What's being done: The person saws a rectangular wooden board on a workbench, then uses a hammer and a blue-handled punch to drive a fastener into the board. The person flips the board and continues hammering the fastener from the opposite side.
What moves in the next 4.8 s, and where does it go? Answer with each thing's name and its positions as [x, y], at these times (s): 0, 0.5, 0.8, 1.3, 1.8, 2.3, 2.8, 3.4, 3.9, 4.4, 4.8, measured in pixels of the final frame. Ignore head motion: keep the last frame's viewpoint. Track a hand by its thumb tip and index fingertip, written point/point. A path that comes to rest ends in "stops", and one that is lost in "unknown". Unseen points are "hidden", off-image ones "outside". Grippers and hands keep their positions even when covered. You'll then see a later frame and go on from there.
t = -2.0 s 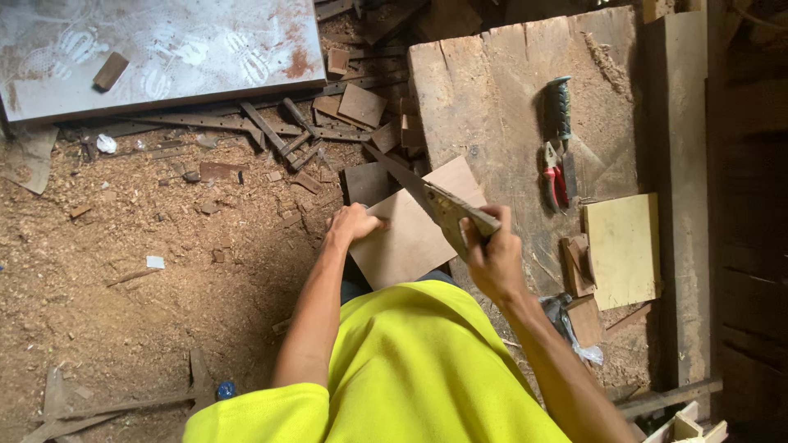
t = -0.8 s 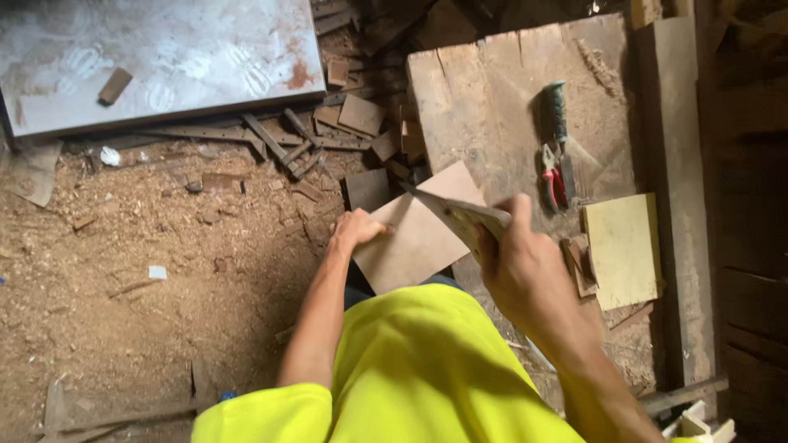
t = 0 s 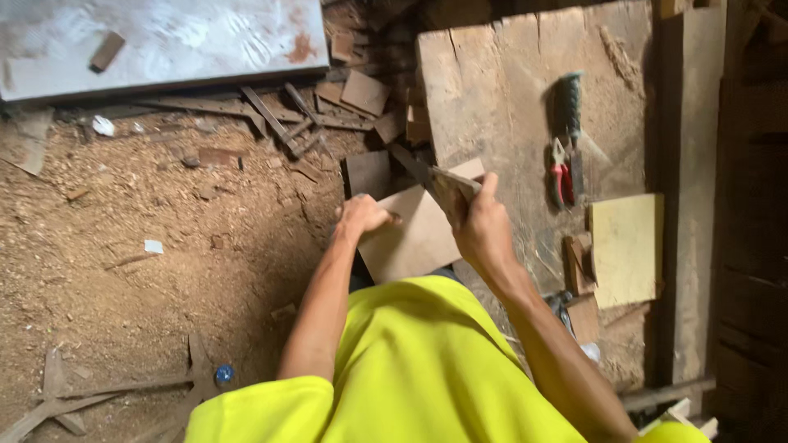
hand saw: [437, 185] [455, 199] [444, 189] [424, 173] [456, 201] [450, 189] [452, 199] [451, 194] [436, 182] [422, 177] [465, 203]
right hand: [456, 191]/[479, 181] [474, 212]/[497, 198] [462, 198]/[482, 187] [433, 177]/[451, 166] [471, 221]/[493, 203] [466, 194]/[488, 182] [470, 209]/[490, 195] [478, 211]/[500, 197] [455, 190]/[474, 177] [426, 180]/[446, 172] [499, 217]/[520, 205]

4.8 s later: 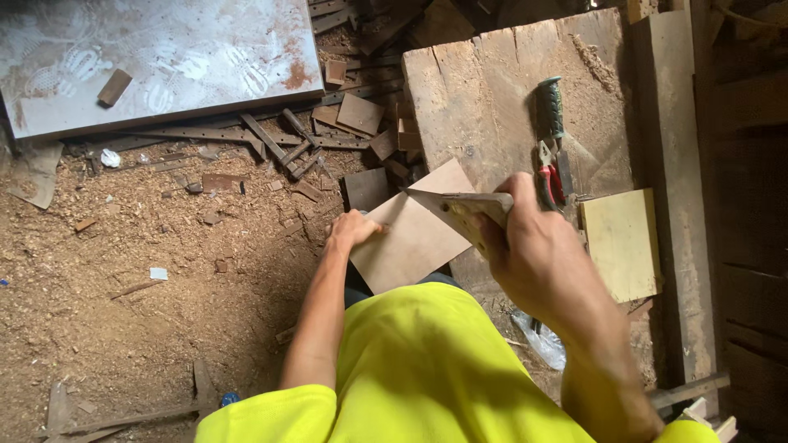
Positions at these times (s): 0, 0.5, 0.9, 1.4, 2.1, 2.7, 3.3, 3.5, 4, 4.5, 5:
hand saw: [456, 212] [445, 201] [416, 191] [453, 210] [418, 186] [423, 196] [426, 202] [400, 176] [412, 185] [406, 179] [399, 175]
right hand: [488, 223]/[508, 212] [469, 209]/[488, 197] [428, 193]/[444, 178] [476, 214]/[504, 203] [427, 188]/[446, 179] [437, 198]/[457, 193] [444, 207]/[458, 198] [404, 182]/[419, 176] [423, 188]/[441, 169] [412, 196]/[421, 217] [410, 190]/[413, 200]

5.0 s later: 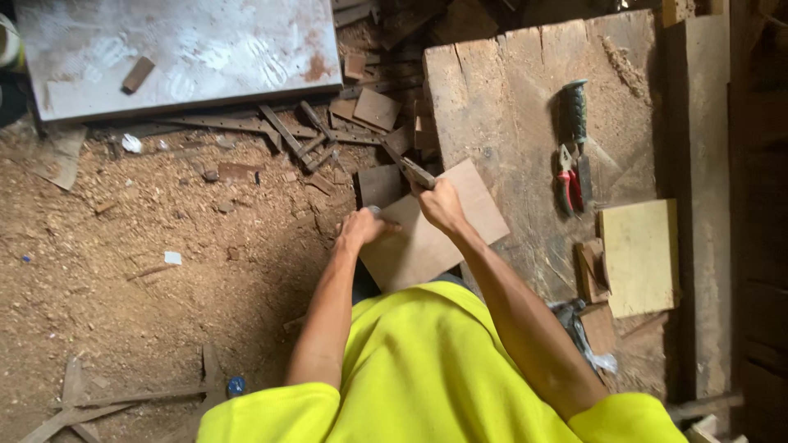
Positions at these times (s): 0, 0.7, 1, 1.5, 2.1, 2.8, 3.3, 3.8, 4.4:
hand saw: [409, 170] [412, 171] [436, 213] [410, 184] [462, 264] [473, 266] [406, 177] [522, 182] [563, 152]
rectangular tan plywood board: [430, 229] [432, 228] [428, 224] [426, 226] [428, 223] [428, 226] [430, 219] [418, 203] [439, 129]
left hand: [399, 229]/[378, 221] [395, 227]/[378, 215] [394, 228]/[374, 234] [395, 226]/[378, 216] [394, 226]/[371, 224] [394, 227]/[374, 229] [391, 220]/[371, 225] [380, 220]/[362, 218] [408, 174]/[424, 167]
right hand: [419, 185]/[423, 195] [416, 192]/[426, 207] [464, 268]/[461, 278] [413, 207]/[415, 219] [491, 326]/[494, 346] [501, 317]/[503, 330] [411, 194]/[424, 210] [536, 242]/[533, 245] [507, 247]/[515, 231]

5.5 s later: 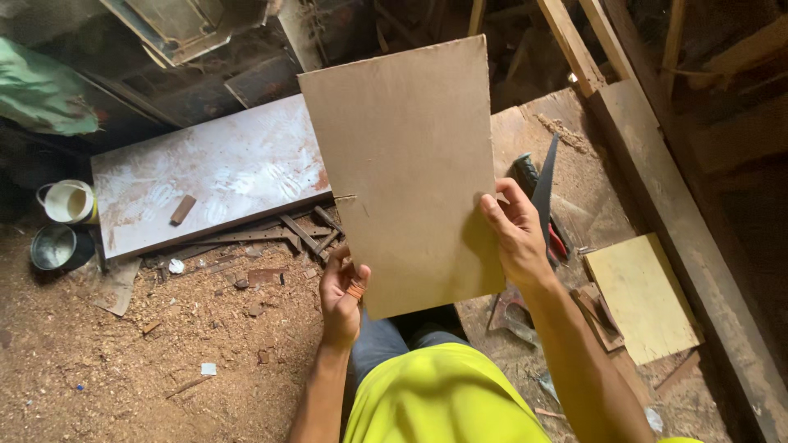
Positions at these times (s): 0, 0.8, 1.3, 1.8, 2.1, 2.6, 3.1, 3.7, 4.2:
rectangular tan plywood board: [406, 178] [394, 193] [391, 247] [394, 271] [403, 292] [408, 268] [432, 266] [458, 268] [474, 259]
left hand: [368, 265]/[362, 244] [315, 272]/[325, 250] [266, 281]/[293, 291] [278, 293]/[279, 314] [305, 320]/[314, 319] [326, 296]/[328, 293] [372, 273]/[373, 255] [399, 253]/[398, 247] [422, 246]/[414, 200]
right hand: [485, 199]/[484, 195] [417, 281]/[417, 252] [598, 252]/[534, 227] [523, 238]/[502, 222] [497, 290]/[483, 261] [500, 253]/[491, 240] [501, 289]/[486, 258] [512, 295]/[510, 286] [540, 294]/[527, 276]

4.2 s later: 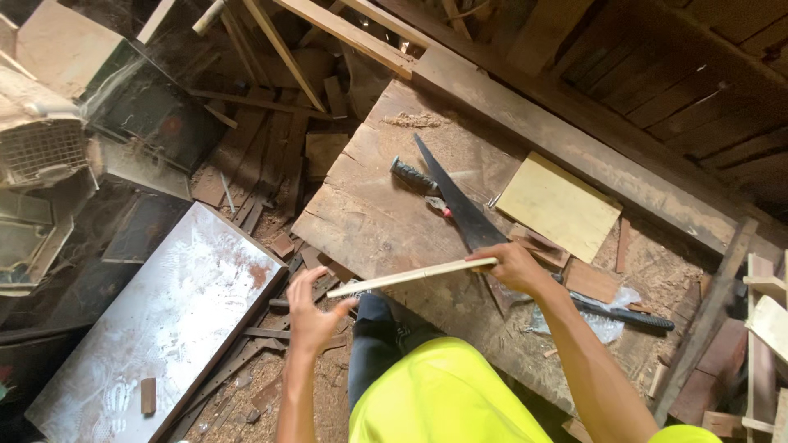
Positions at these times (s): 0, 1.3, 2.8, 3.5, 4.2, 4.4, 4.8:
rectangular tan plywood board: [412, 276] [394, 229] [401, 227] [414, 175] [407, 215] [412, 227] [400, 239]
chisel with blue-capped handle: [416, 180] [407, 171] [459, 168] [456, 198] [519, 199] [505, 179] [478, 180]
left hand: [356, 301]/[323, 265] [385, 241]/[388, 238] [398, 239]/[392, 228] [447, 235]/[448, 186] [405, 208]/[402, 191] [410, 222]/[404, 220] [410, 239]/[403, 234]
right hand: [487, 266]/[466, 258] [415, 187]/[417, 166] [448, 190]/[452, 167] [441, 210]/[443, 190] [480, 220]/[499, 202] [476, 206]/[494, 186] [457, 202]/[477, 178]

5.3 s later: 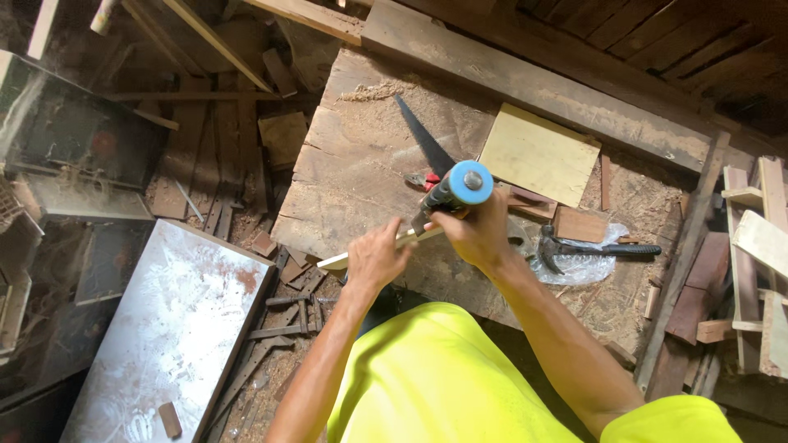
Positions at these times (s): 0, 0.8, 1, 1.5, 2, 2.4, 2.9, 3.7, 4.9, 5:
rectangular tan plywood board: [392, 244] [380, 252] [390, 249] [408, 256] [458, 277] [505, 283] [549, 289] [526, 280] stops
chisel with blue-capped handle: [443, 201] [407, 209] [407, 214] [406, 233] [484, 278] [497, 311] [526, 327] [507, 301] [521, 302] [527, 310]
black claw hammer: [593, 250] [593, 250] [593, 250] [593, 250] [593, 250] [593, 250] [593, 250] [689, 309] outside [776, 426]
left hand: [415, 247]/[401, 226] [427, 227]/[428, 208] [420, 229]/[422, 220] [428, 241]/[431, 238] [487, 287]/[495, 283] [532, 299]/[516, 300] [553, 315]/[542, 311] [538, 284]/[527, 290] [543, 308]/[549, 284] [550, 312]/[556, 290]
right hand: [436, 211]/[434, 192] [401, 228]/[410, 215] [401, 233]/[412, 210] [459, 250]/[460, 209] [523, 303]/[527, 288] [550, 319]/[557, 301] [574, 263]/[573, 244] [663, 287]/[662, 281] [723, 399]/[744, 393] [698, 393]/[720, 382]

